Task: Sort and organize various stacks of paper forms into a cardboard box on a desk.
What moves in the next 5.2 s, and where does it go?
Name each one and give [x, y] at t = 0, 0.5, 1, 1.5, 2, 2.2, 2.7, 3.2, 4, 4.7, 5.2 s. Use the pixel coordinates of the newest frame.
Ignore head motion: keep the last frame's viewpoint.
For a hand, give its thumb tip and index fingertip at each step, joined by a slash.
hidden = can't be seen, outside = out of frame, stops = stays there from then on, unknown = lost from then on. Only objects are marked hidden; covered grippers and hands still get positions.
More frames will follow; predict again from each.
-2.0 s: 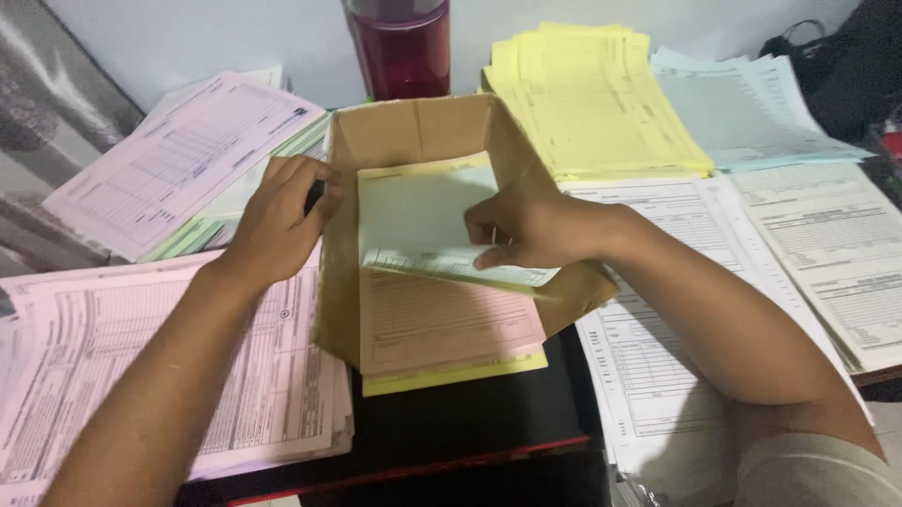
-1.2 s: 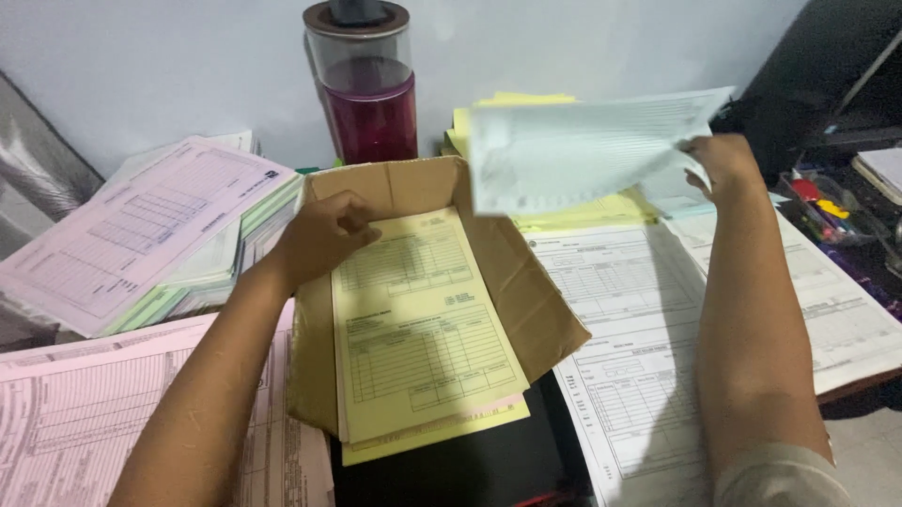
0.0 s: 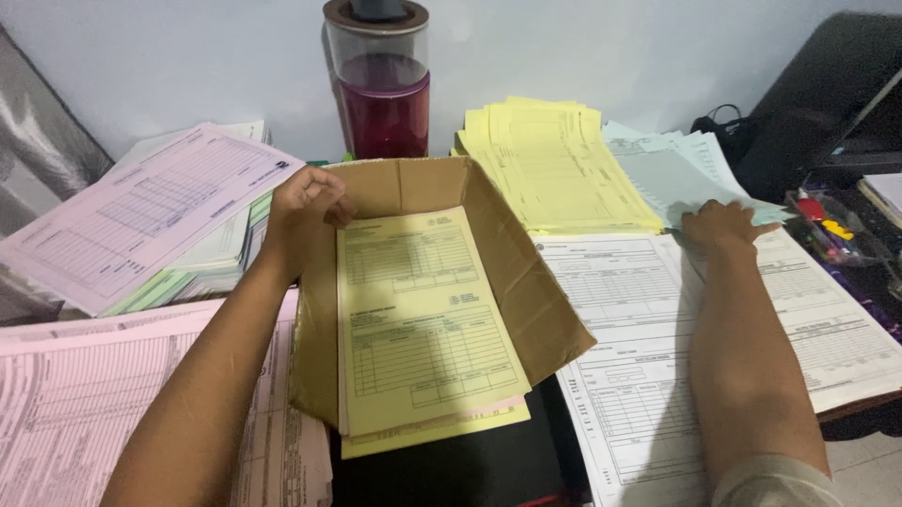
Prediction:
yellow form with two tables: [426, 317] [426, 317] [418, 330] [411, 289] [654, 92] [620, 60] [557, 136] [544, 162] [550, 170] stops
pink printed form: hidden hidden hidden [432, 306] [432, 306] [432, 306] [432, 306] [432, 306] [424, 307] [419, 309] [436, 231]
left hand: [342, 185]/[343, 192] [347, 197]/[345, 206] [362, 218]/[367, 219] [412, 232]/[410, 234] [371, 243]/[367, 258] [386, 257]/[370, 257] [390, 276]/[377, 259] [388, 277]/[376, 260] [384, 281]/[372, 264] [406, 227]/[399, 219] [306, 146]/[320, 166]
right hand: [692, 214]/[715, 208] [558, 170]/[554, 142] [456, 452]/[440, 394] [497, 313]/[471, 312] [712, 58]/[704, 70] [681, 120]/[656, 97] [609, 198]/[596, 193] [575, 202]/[576, 177] [471, 387]/[443, 363] [482, 366]/[472, 382] [506, 237]/[496, 239]

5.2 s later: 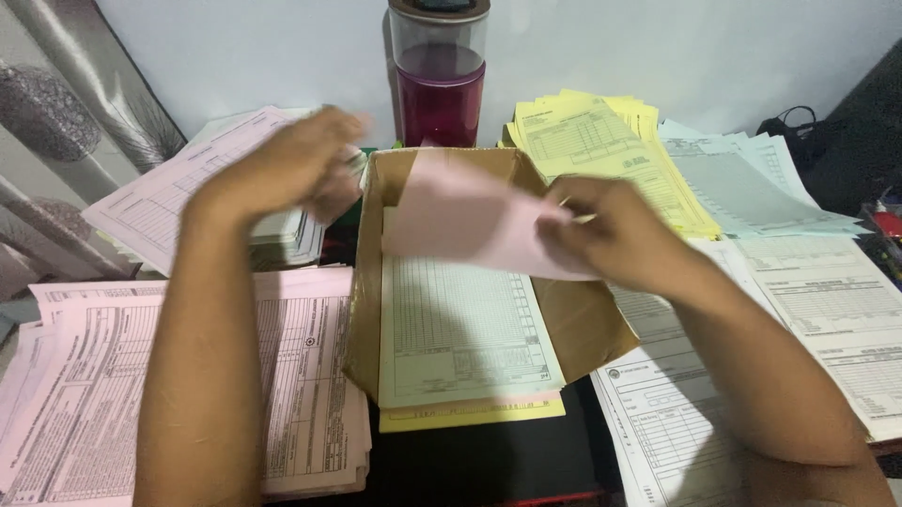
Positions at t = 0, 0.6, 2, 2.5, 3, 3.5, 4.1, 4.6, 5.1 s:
pink printed form: [479, 218] [508, 381] [307, 382] [179, 409] [186, 397] [206, 366] stops
light blue paper form: [465, 324] [465, 324] [465, 324] [465, 300] [460, 294] [462, 313] [573, 186] [732, 148] [739, 179]
left hand: [361, 127]/[372, 148] [296, 87]/[417, 98] [149, 441]/[214, 392] [59, 485]/[121, 447] unknown
right hand: [550, 229]/[540, 230] [382, 257]/[393, 207] [453, 358]/[434, 341] [495, 370]/[473, 310] [502, 400]/[492, 346] [505, 385]/[514, 373] [635, 129]/[643, 133] [808, 190]/[816, 193] [797, 228]/[797, 224]

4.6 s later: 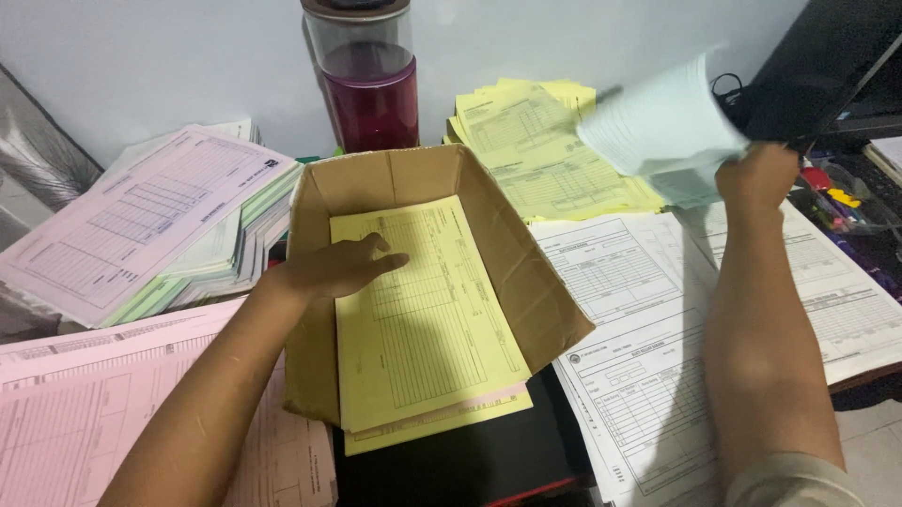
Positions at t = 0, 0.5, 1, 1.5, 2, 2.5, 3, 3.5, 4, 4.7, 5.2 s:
light blue paper form: [662, 130] [672, 159] [675, 156] [634, 166] stops
yellow lined form: [423, 310] [423, 310] [423, 310] [423, 310] [425, 320] [408, 309] [611, 50] [547, 104] [546, 151] stops
left hand: [409, 255]/[385, 251] [400, 283]/[381, 260] [395, 283]/[379, 260] [390, 309]/[379, 258] [387, 295]/[374, 257] [383, 264]/[363, 239] [378, 234]/[351, 219] [381, 249]/[355, 225] [382, 254]/[358, 237] [376, 258]/[357, 245] [381, 277]/[368, 260]
right hand: [736, 161]/[744, 163] [732, 197]/[732, 194] [688, 177]/[700, 192] [611, 133]/[621, 94] [464, 406]/[430, 377] [487, 338]/[462, 345] [726, 26]/[737, 28] [608, 159]/[598, 145] [604, 188]/[565, 178] [575, 217]/[574, 178] [496, 216]/[496, 178]

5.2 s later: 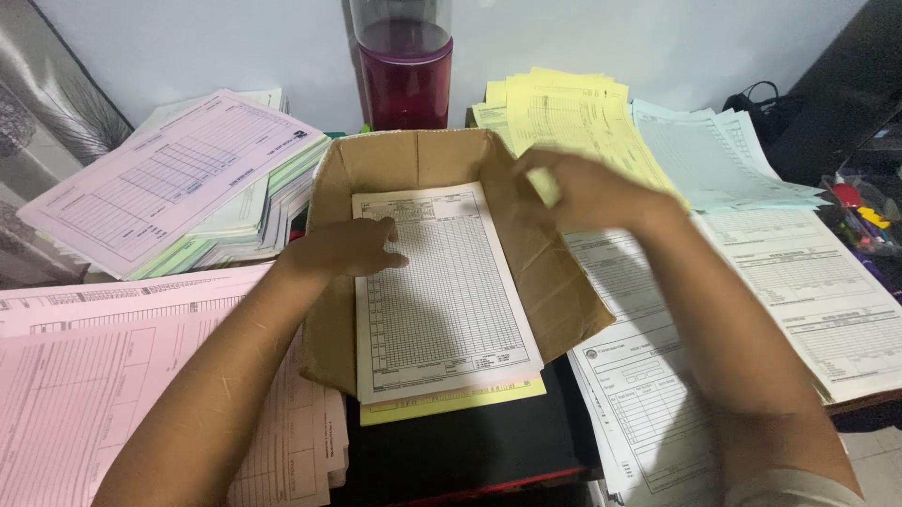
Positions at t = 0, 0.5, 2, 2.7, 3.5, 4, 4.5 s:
white grid form: [441, 289] [441, 294] [449, 312] [442, 285] [753, 336] [699, 327] [645, 304]
blank pink sheet: hidden hidden [441, 203] [451, 301] stops
left hand: [404, 258]/[391, 240] [404, 252]/[392, 230] [408, 247]/[393, 231] [413, 218]/[383, 194] [425, 245]/[415, 223] [258, 53]/[254, 39] outside
right hand: [526, 207]/[528, 168] [471, 398]/[444, 346] [490, 358]/[483, 321] [536, 326]/[515, 336] [876, 415]/[835, 405] [774, 457]/[764, 394] outside

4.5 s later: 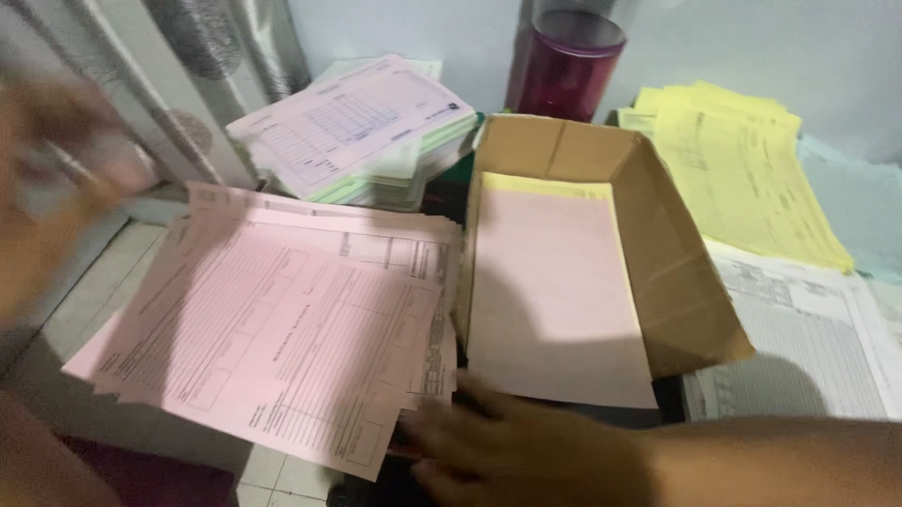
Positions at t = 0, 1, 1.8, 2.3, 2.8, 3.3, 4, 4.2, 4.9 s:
pink printed form: [268, 345] [270, 312] [265, 321] [264, 323] [285, 322] [302, 327] [293, 326] [293, 327] [304, 322]
stack of pink forms: [275, 324] [259, 322] [252, 332] [252, 334] [274, 329] [293, 332] [288, 330] [288, 332] [299, 327]
left hand: [136, 222]/[104, 149] [319, 373]/[297, 351] [207, 387]/[140, 377] [237, 384]/[200, 350] [166, 312]/[107, 291] [200, 273]/[146, 248] [191, 254]/[135, 241] [197, 250]/[130, 232] [251, 224]/[261, 206]
right hand: [463, 494]/[425, 467] [331, 242]/[342, 212] [299, 249]/[332, 256] [288, 276]/[299, 212] [311, 254]/[337, 219] [385, 283]/[408, 223] [391, 293]/[425, 244] [393, 292]/[423, 245] [321, 469]/[296, 382]

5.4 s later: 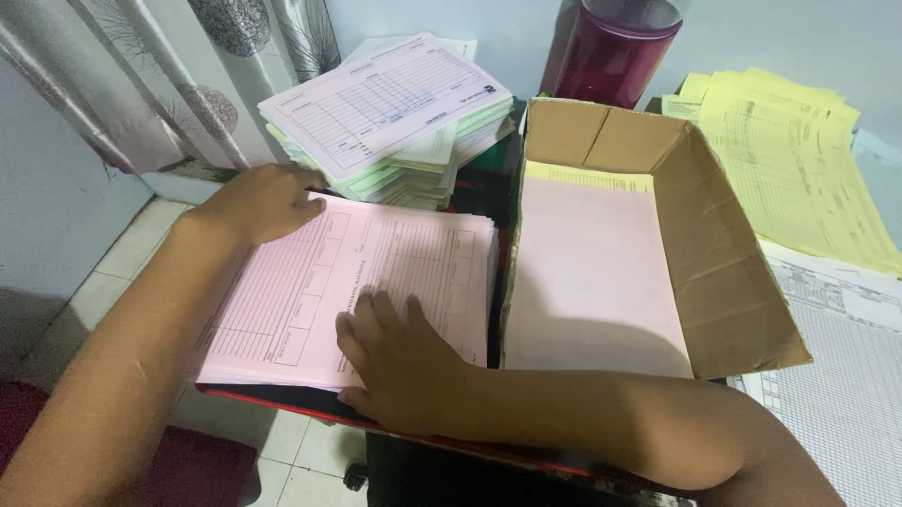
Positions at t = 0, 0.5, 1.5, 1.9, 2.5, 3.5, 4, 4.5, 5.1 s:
pink printed form: [352, 293] [346, 294] [251, 166] [303, 208] [305, 196] [309, 167] [313, 178] [320, 171] [213, 129]
stack of pink forms: [352, 296] [346, 294] [251, 166] [305, 192] [302, 180] [304, 139] [309, 151] [317, 154] [213, 129]
left hand: [319, 202]/[327, 191] [325, 230]/[317, 206] [161, 214]/[157, 211] [223, 250]/[165, 227] [180, 155]/[80, 118] [240, 172]/[131, 145] [183, 29]/outside [201, 123]/[108, 23] [42, 176]/[22, 203]
right hand: [341, 399]/[343, 322] [348, 402]/[353, 322] [400, 166]/[427, 125] [441, 166]/[466, 132] [412, 118]/[450, 73] [428, 125]/[444, 107] [424, 147]/[444, 115] [419, 145]/[426, 117] [418, 130]/[439, 119]

